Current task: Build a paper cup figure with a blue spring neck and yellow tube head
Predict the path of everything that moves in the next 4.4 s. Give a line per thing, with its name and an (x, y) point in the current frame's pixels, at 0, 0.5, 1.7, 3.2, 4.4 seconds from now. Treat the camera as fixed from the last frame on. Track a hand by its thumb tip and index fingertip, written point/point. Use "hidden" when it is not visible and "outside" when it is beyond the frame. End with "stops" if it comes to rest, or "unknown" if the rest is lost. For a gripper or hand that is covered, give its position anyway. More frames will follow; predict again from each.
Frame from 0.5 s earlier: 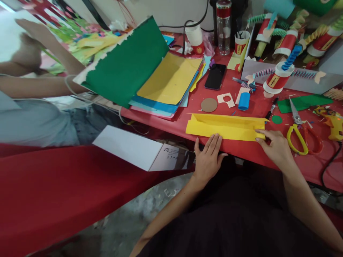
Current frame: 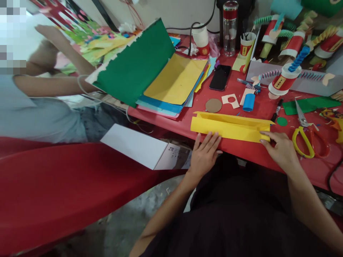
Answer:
folded yellow paper sheet: (232, 128) (232, 127) (232, 128) (232, 149) (231, 147)
left hand: (219, 150)/(221, 137) (210, 144)/(214, 133) (204, 128)/(196, 115) (227, 180)/(223, 173) (209, 169)/(206, 165)
right hand: (262, 139)/(258, 133) (262, 138)/(258, 132) (258, 151)/(262, 139) (230, 173)/(229, 175) (295, 130)/(277, 129)

